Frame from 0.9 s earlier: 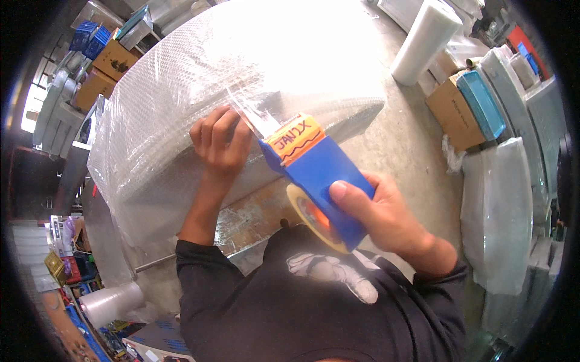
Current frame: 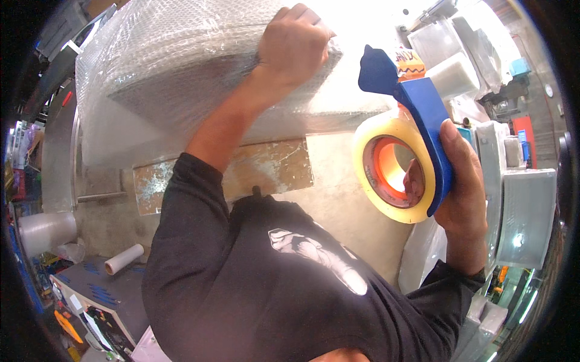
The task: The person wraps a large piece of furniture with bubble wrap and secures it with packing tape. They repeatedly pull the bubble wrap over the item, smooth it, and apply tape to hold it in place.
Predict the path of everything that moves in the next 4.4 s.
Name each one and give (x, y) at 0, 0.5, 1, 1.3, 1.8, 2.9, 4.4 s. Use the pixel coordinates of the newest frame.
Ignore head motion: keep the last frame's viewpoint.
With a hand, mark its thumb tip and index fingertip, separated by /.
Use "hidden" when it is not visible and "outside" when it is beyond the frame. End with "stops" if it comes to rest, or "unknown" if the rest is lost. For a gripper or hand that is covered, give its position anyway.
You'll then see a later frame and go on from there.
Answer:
blue and orange tape dispenser with clear tape roll: (408, 140) (400, 146) (392, 146) (393, 147) (366, 159) (268, 135) (292, 216)
left hand: (315, 40)/(311, 33) (320, 53)/(315, 42) (310, 60)/(315, 54) (315, 51)/(316, 49) (315, 30)/outside (273, 40)/(311, 26) (265, 152)/(276, 133)
right hand: (445, 120)/(410, 140) (441, 115)/(405, 134) (431, 119)/(397, 130) (431, 125)/(394, 140) (383, 162)/(359, 161) (271, 136)/(269, 141) (292, 215)/(292, 222)

